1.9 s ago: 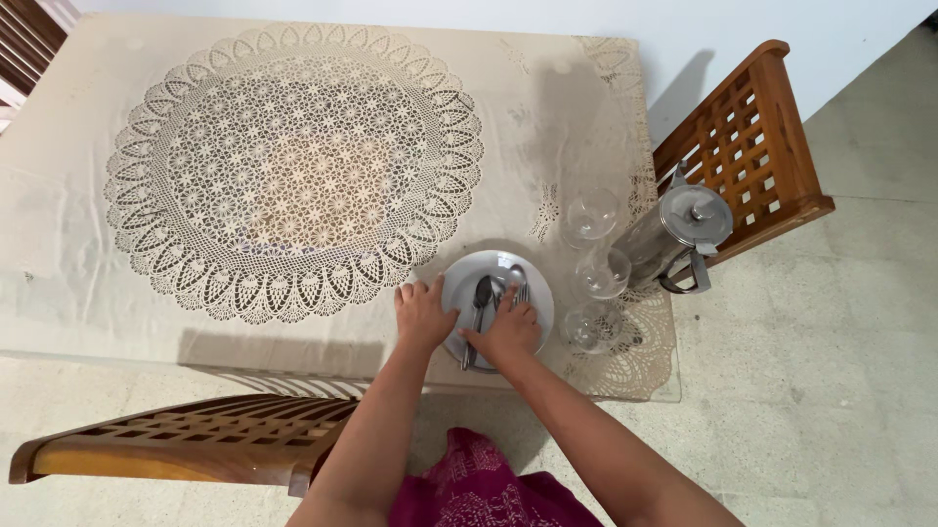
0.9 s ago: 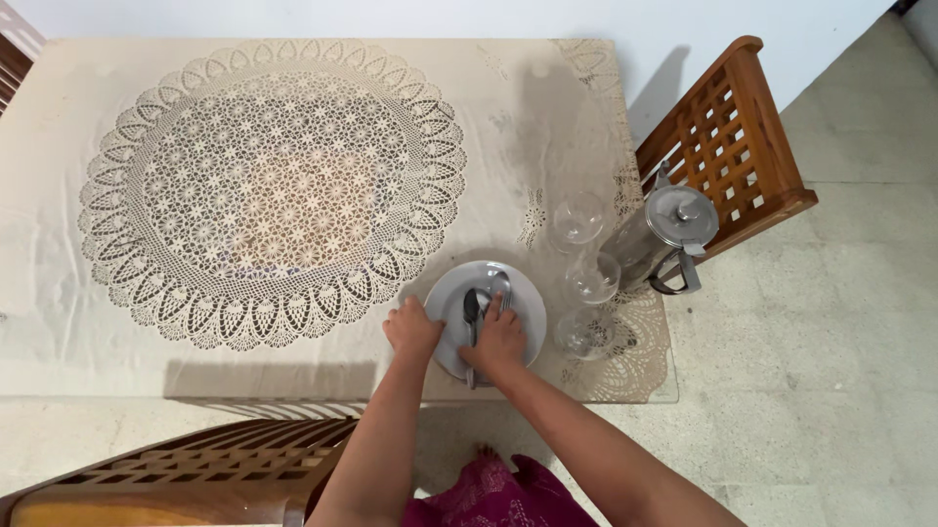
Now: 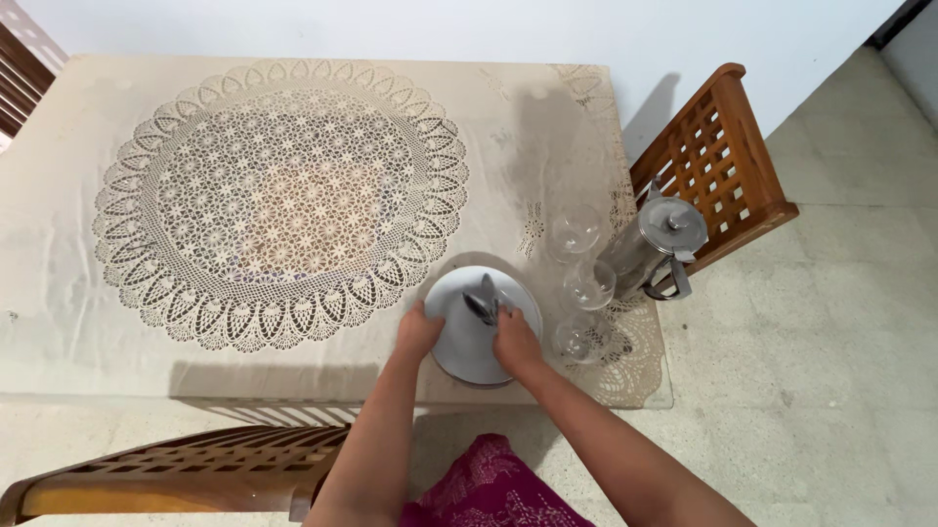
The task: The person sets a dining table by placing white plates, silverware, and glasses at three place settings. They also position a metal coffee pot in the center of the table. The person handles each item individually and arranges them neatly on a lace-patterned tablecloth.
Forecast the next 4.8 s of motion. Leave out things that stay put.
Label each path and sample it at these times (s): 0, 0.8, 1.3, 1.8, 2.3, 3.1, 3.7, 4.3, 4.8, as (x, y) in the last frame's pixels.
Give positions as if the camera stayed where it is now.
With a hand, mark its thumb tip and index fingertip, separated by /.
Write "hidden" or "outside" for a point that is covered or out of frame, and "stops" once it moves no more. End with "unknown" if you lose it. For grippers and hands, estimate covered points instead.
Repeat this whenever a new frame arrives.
white plate: (481, 324) (409, 290) (303, 273) (280, 295) (291, 285) (275, 309) stops
white plate: hidden (477, 333) (477, 333) (477, 333) (477, 333) (477, 333) (477, 333) (442, 330) (309, 265)
bunch of silverware: (490, 310) (499, 287) (476, 311) (477, 319) (482, 319) (479, 326) (478, 325) (484, 310) (466, 315)
left hand: (440, 319)/(425, 307) (368, 296)/(364, 290) (262, 292)/(277, 289) (238, 309)/(244, 302) (255, 300)/(266, 293) (415, 318)/(408, 305) (444, 343)/(421, 328) (406, 326)/(404, 321) (269, 288)/(281, 285)
right hand: (502, 331)/(502, 305) (508, 310)/(510, 287) (483, 334)/(488, 307) (483, 349)/(495, 316) (491, 345)/(496, 317) (485, 363)/(504, 321) (493, 364)/(501, 317) (496, 342)/(500, 312) (475, 344)/(480, 319)

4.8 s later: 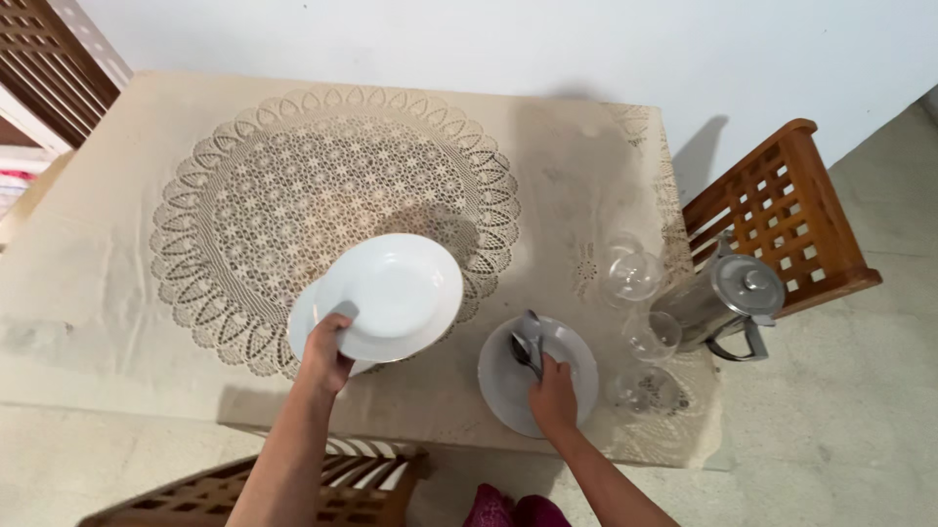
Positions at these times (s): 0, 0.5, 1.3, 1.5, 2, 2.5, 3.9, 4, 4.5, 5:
white plate: (388, 297) (276, 301) (287, 292) (261, 289) (121, 261) (114, 218) (132, 191) stops
white plate: (538, 376) (538, 376) (538, 376) (540, 362) (423, 307) (373, 306) (286, 271) (261, 257) (269, 234) (426, 231)
bunch of silverware: (531, 351) (544, 364) (595, 399) (599, 377) (471, 321) (402, 324) (311, 273) (291, 250) (315, 239) (487, 259)
left hand: (345, 317)/(352, 312) (231, 327)/(242, 319) (242, 323)/(258, 311) (220, 319)/(238, 306) (54, 290)/(104, 284) (82, 251)/(96, 248) (89, 174)/(106, 174) (86, 176)/(141, 187) (157, 197)/(220, 216) (345, 211)/(384, 226)
right hand: (540, 383)/(545, 356) (550, 392)/(562, 368) (569, 403)/(586, 405) (569, 380)/(586, 384) (441, 322)/(450, 323) (374, 322)/(387, 330) (283, 274)/(304, 275) (261, 258)/(279, 263) (291, 224)/(298, 241) (465, 247)/(469, 259)

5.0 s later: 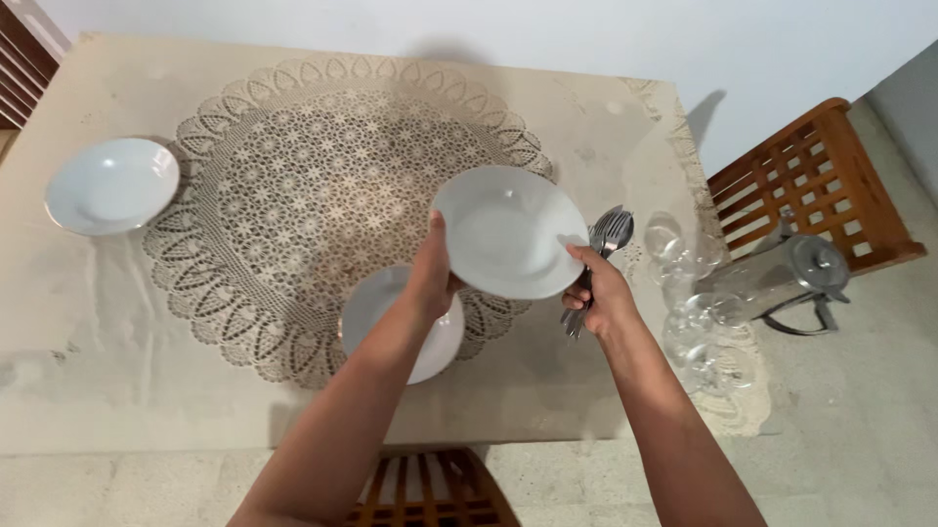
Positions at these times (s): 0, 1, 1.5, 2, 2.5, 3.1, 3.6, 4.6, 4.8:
white plate: (509, 231) (610, 217) (607, 222) stops
bunch of silverware: (598, 261) (679, 241) (670, 250) (584, 243) (433, 263) (230, 269) (172, 275) (78, 284) (82, 294)
left hand: (434, 216)/(463, 227) (575, 243)/(569, 235) (583, 242)/(577, 241) (548, 246)/(565, 265) (434, 276)/(449, 276) (235, 289)/(247, 303) (177, 294)/(192, 291) (84, 296)/(108, 296) (90, 305)/(111, 304)
right hand: (574, 249)/(576, 261) (657, 243)/(652, 240) (662, 250)/(640, 243) (577, 232)/(558, 236) (434, 257)/(410, 270) (236, 268)/(244, 285) (187, 271)/(187, 284) (176, 221)/(178, 213) (168, 223)/(175, 209)

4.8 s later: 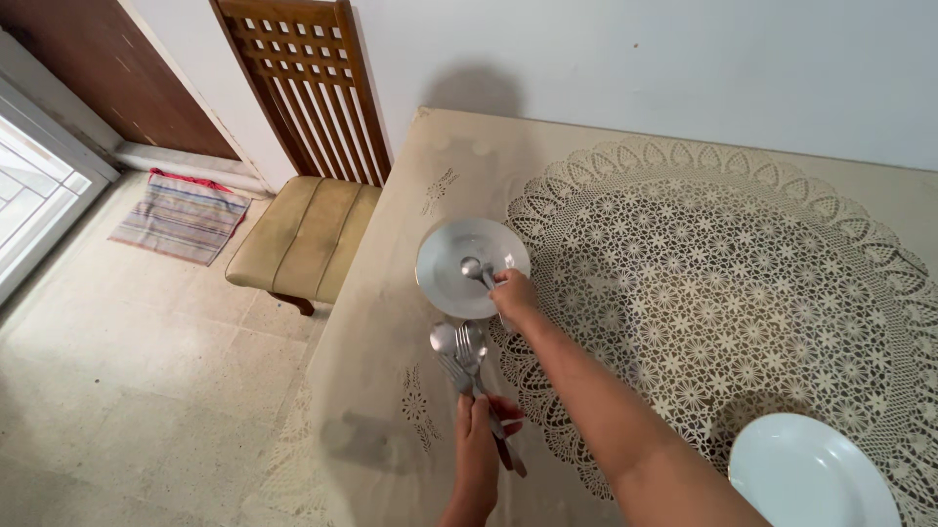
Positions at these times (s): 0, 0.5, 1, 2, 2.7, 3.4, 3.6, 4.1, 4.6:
bunch of silverware: (473, 384) (468, 386) (480, 384) (710, 421) (780, 511) outside outside outside outside
spoon and fork set: (490, 285) (479, 290) (471, 287) (457, 274) stops
spoon and fork set: hidden hidden hidden hidden (890, 517) (794, 523) (767, 512) (753, 498) outside
left hand: (480, 398)/(498, 400) (475, 403)/(495, 405) (487, 399)/(505, 403) (717, 453)/(720, 456) (790, 526)/(804, 525) outside outside stops
right hand: (491, 294)/(497, 279) (487, 302)/(490, 287) (508, 297)/(511, 284) (726, 438)/(712, 427) (915, 523)/(890, 522) outside (785, 526)/(773, 518) (785, 526)/(768, 505) outside

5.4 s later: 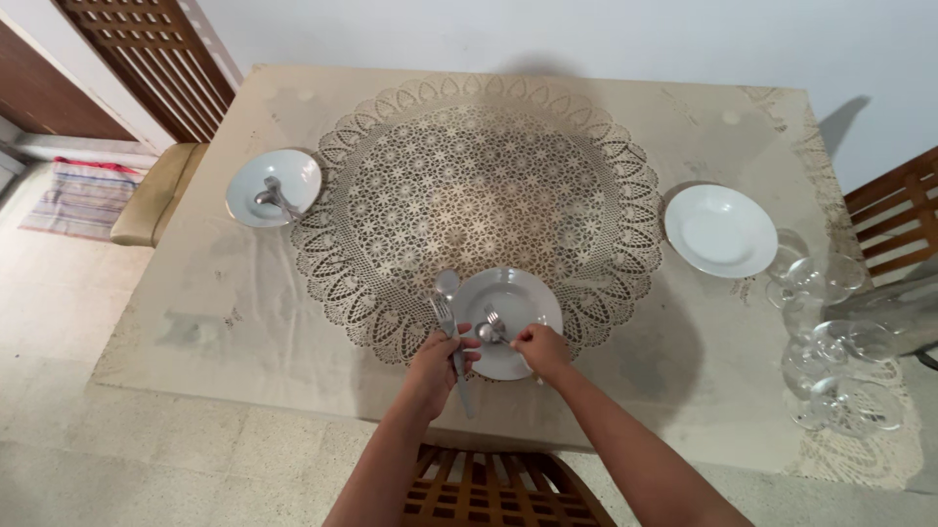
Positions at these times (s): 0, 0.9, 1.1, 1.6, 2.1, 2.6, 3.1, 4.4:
bunch of silverware: (450, 329) (581, 364) (650, 384) (751, 344) (760, 299) (736, 241) (713, 241) (723, 231)
clear wine glass: (850, 405) (850, 405) (850, 405) (850, 405) (850, 405) (850, 405) hidden (827, 409)
left hand: (454, 339)/(468, 328) (584, 367)/(601, 372) (642, 381)/(658, 390) (727, 327)/(743, 323) (746, 283)/(758, 280) (739, 255)/(736, 244) (724, 278)/(710, 265) (819, 431)/(794, 375)
right hand: (512, 344)/(520, 342) (585, 355)/(581, 360) (662, 375)/(653, 372) (763, 365)/(751, 363) (779, 314)/(773, 311) (740, 258)/(731, 257) (709, 248)/(711, 249) (903, 391)/(889, 390)

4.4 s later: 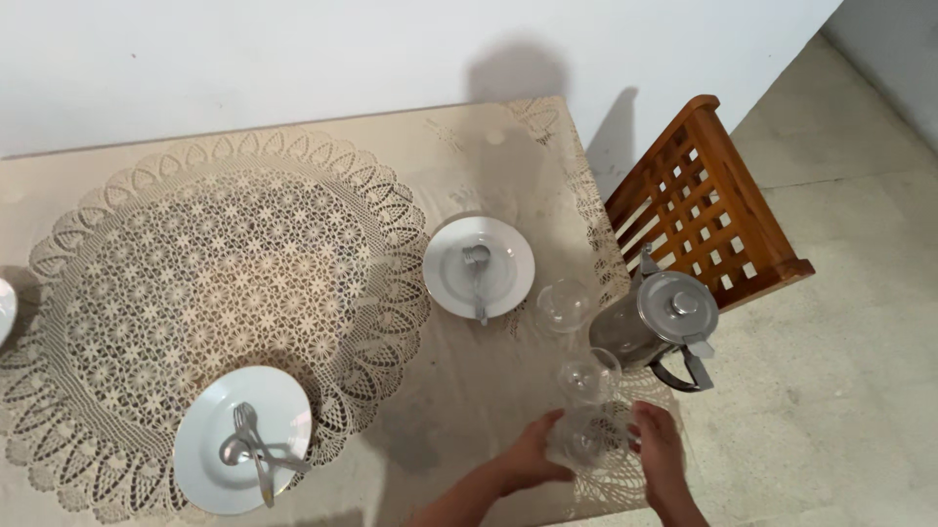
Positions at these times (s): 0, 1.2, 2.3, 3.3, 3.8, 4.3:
clear wine glass: (589, 438) (541, 435) outside outside (9, 310) (8, 319)
clear wine glass: (589, 376) (600, 373) (145, 473) (41, 346) (62, 351) (155, 314)
left hand: (571, 473)/(557, 411) (560, 466)/(514, 400) outside outside (43, 318)/outside outside
right hand: (639, 407)/(636, 404) (572, 385)/(614, 351) (134, 492)/(221, 390) (40, 359)/(143, 308) (67, 366)/(164, 320) (155, 326)/(236, 281)

